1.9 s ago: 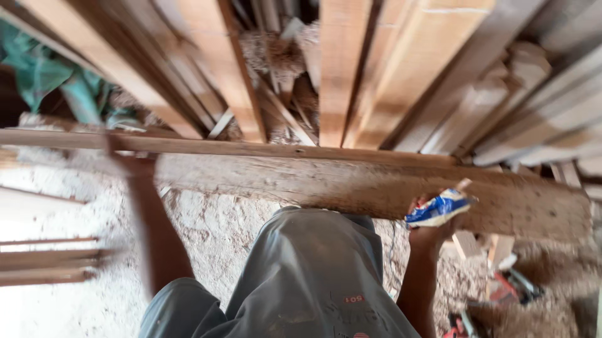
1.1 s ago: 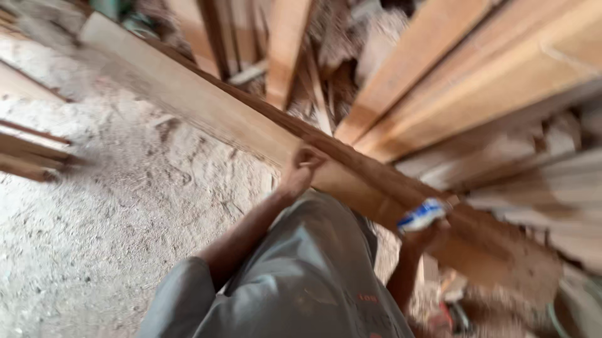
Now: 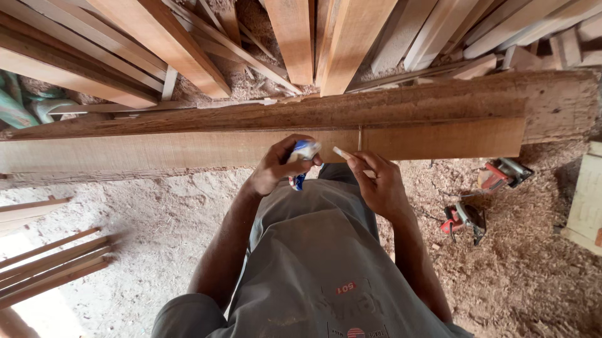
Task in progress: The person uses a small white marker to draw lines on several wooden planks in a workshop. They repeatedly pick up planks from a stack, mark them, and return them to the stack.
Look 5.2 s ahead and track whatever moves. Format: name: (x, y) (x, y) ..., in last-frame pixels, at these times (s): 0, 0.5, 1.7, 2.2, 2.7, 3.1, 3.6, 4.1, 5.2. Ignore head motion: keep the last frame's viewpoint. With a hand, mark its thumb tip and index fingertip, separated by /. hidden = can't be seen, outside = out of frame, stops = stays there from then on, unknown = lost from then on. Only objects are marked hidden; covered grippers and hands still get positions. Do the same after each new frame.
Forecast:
blue and white glue pouch: (302, 158) (292, 157) (305, 165) (303, 180) (308, 175) (311, 173) (312, 171) (310, 156) (306, 158)
small white-tipped wooden marking sticks: (350, 158) (328, 164) (369, 127) (369, 139) (362, 146) (361, 154) (367, 138) (362, 137) (344, 172)
long pale wooden plank: (273, 148) (273, 148) (296, 149) (302, 157) (299, 150) (300, 150) (297, 149) (291, 145) (291, 145)
left hand: (311, 166)/(316, 148) (316, 154)/(299, 157) (315, 169)/(303, 152) (299, 173)/(299, 173) (305, 169)/(302, 169) (304, 168)/(305, 167) (304, 166)/(307, 163) (321, 157)/(307, 144) (318, 157)/(308, 157)
right hand: (351, 159)/(351, 156) (334, 168)/(335, 164) (373, 125)/(375, 124) (369, 137)/(372, 134) (361, 143)/(361, 130) (361, 149)/(362, 135) (371, 144)/(365, 135) (372, 139)/(368, 136) (350, 172)/(341, 170)

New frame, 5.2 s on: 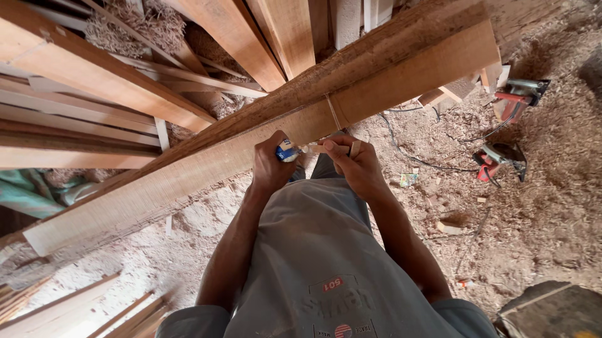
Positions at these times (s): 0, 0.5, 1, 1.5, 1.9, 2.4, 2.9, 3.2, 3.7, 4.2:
blue and white glue pouch: (287, 150) (286, 142) (275, 128) (260, 108) (260, 104) (260, 101) (259, 100) (259, 103) (281, 134) (351, 148)
small white-tipped wooden marking sticks: (325, 147) (366, 139) (347, 127) (340, 109) (331, 102) (326, 99) (326, 97) (326, 101) (350, 123) (354, 106)
long pale wooden plank: (268, 143) (270, 134) (265, 127) (262, 120) (261, 120) (263, 117) (260, 118) (260, 123) (263, 136) (255, 140)
left hand: (298, 145)/(288, 148) (297, 146)/(279, 130) (286, 150)/(275, 133) (273, 133)/(274, 114) (274, 129)/(273, 110) (273, 127)/(274, 105) (275, 127)/(280, 103) (277, 132)/(280, 106) (297, 131)/(279, 113) (312, 145)/(291, 104)
right hand: (329, 144)/(322, 147) (376, 139)/(365, 138) (355, 135)/(348, 124) (341, 113)/(341, 97) (324, 114)/(336, 86) (328, 120)/(328, 85) (331, 120)/(326, 85) (330, 129)/(328, 95) (353, 127)/(342, 132) (362, 109)/(348, 112)

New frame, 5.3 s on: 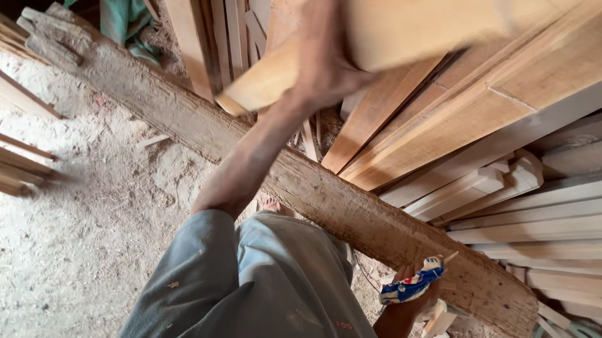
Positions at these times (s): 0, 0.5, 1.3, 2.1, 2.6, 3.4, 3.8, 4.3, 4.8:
blue and white glue pouch: (412, 282) (399, 259) (388, 259) (387, 304) (413, 305) outside outside (391, 261) (370, 228)
small white-tipped wooden marking sticks: (450, 258) (435, 232) (425, 236) (428, 292) (454, 284) outside (493, 327) (432, 268) (400, 260)
long pale wooden plank: (376, 38) outside (371, 108) stops
long reddish wooden plank: (390, 94) (390, 94) (390, 94) outside (522, 54) (419, 215) (355, 212) (360, 218) (360, 218)
left hand: (381, 61)/outside (274, 10)/outside (358, 61)/(355, 50) (377, 133)/(331, 85) (420, 135)/(394, 55) (400, 237)/(449, 204) (348, 230)/(375, 200) (397, 282)/(394, 269) (380, 247)/(380, 238)
right hand: (446, 270)/(431, 263) (429, 243)/(416, 235) (422, 249)/(413, 240) (423, 304)/(411, 292) (451, 297)/(437, 290) outside outside/(473, 326) (433, 280)/(420, 273) (405, 271)/(394, 269)

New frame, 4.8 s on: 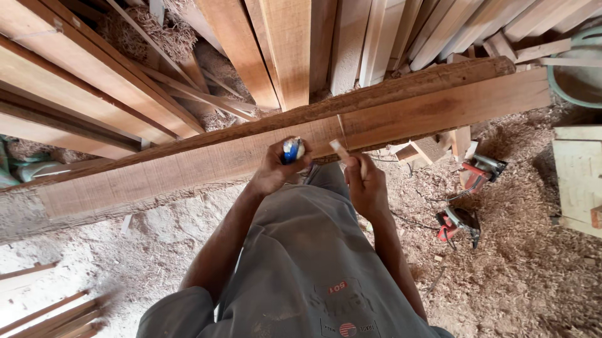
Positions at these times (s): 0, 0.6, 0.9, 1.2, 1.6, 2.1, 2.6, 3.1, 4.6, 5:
blue and white glue pouch: (293, 151) (278, 163) (279, 162) (282, 158) (282, 147) (279, 158) (285, 175) (288, 175) (288, 146) (291, 145)
small white-tipped wooden marking sticks: (341, 152) (306, 168) (306, 166) (310, 163) (337, 147) (375, 131) (356, 143) (348, 145) (364, 135) (333, 151)
long reddish wooden plank: (296, 139) (296, 139) (296, 139) (296, 139) (298, 140) (301, 142) (302, 153) (303, 151) (300, 140) (299, 135)
left hand: (312, 160)/(310, 151) (293, 170)/(287, 160) (295, 172)/(288, 160) (299, 170)/(289, 155) (292, 158)/(281, 137) (294, 161)/(286, 139) (288, 169)/(285, 168) (293, 167)/(285, 168) (295, 148)/(285, 130) (303, 148)/(295, 143)
right hand: (350, 158)/(345, 162) (321, 168)/(320, 173) (320, 166)/(319, 171) (325, 161)/(322, 169) (352, 148)/(345, 164) (386, 131)/(376, 145) (366, 143)/(363, 143) (349, 163)/(352, 142) (365, 144)/(362, 130) (344, 150)/(336, 153)

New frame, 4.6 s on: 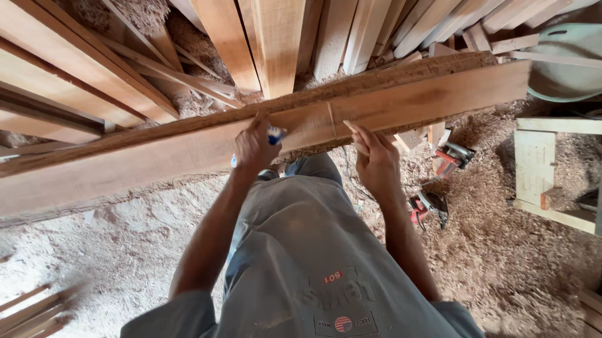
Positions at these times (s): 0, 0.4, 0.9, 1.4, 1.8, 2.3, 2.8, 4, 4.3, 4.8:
blue and white glue pouch: (273, 136) (277, 137) (280, 146) (277, 146) (274, 145) (268, 132) (250, 102) (253, 97) (251, 96) (257, 101)
small white-tipped wooden marking sticks: (355, 130) (322, 145) (313, 153) (311, 155) (325, 152) (359, 148) (339, 113) (333, 113) (332, 114) (335, 132)
long reddish wooden plank: (287, 131) (287, 128) (287, 128) (287, 128) (287, 128) (286, 121) (290, 109) (288, 107) (287, 107) (284, 110)
left hand: (280, 138)/(269, 120) (290, 140)/(281, 135) (291, 151)/(286, 145) (288, 153)/(284, 145) (284, 152)/(276, 134) (278, 151)/(271, 122) (270, 127)/(270, 108) (273, 124)/(266, 113) (272, 123)/(271, 111) (274, 129)/(276, 111)
right hand: (355, 139)/(352, 124) (334, 145)/(324, 147) (327, 152)/(313, 152) (325, 153)/(310, 152) (343, 153)/(324, 152) (371, 155)/(359, 149) (347, 114)/(342, 109) (334, 129)/(335, 104) (334, 131)/(334, 103) (346, 136)/(341, 123)

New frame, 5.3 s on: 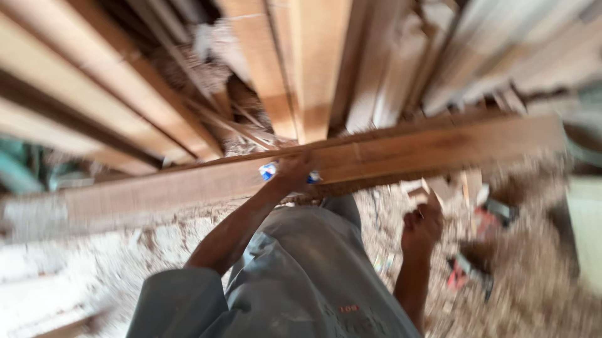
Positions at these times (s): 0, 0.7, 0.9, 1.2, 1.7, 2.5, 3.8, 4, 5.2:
blue and white glue pouch: (285, 174) (280, 118) (201, 114) (114, 135) (114, 114) (294, 150) (273, 126) (274, 108) (304, 88)
small white-tipped wooden marking sticks: (426, 192) (456, 147) (445, 144) (437, 142) (420, 133) (327, 159) (343, 155) (370, 160) (467, 172)
long reddish wooden plank: (301, 167) (291, 73) (208, 22) (79, 86) (63, 57) stops
left hand: (318, 187)/(321, 161) (300, 94)/(279, 94) (215, 88)/(185, 90) (115, 104)/(92, 120) (120, 89)/(97, 90) (309, 155)/(299, 147) (283, 107)/(280, 107) (273, 70)/(272, 79) (332, 74)/(311, 76)
right hand: (431, 204)/(433, 192) (459, 152)/(455, 152) (452, 150)/(447, 155) (446, 147)/(439, 152) (431, 139)/(424, 147) (341, 160)/(335, 168) (358, 156)/(338, 166) (384, 165)/(365, 171) (478, 179)/(458, 182)

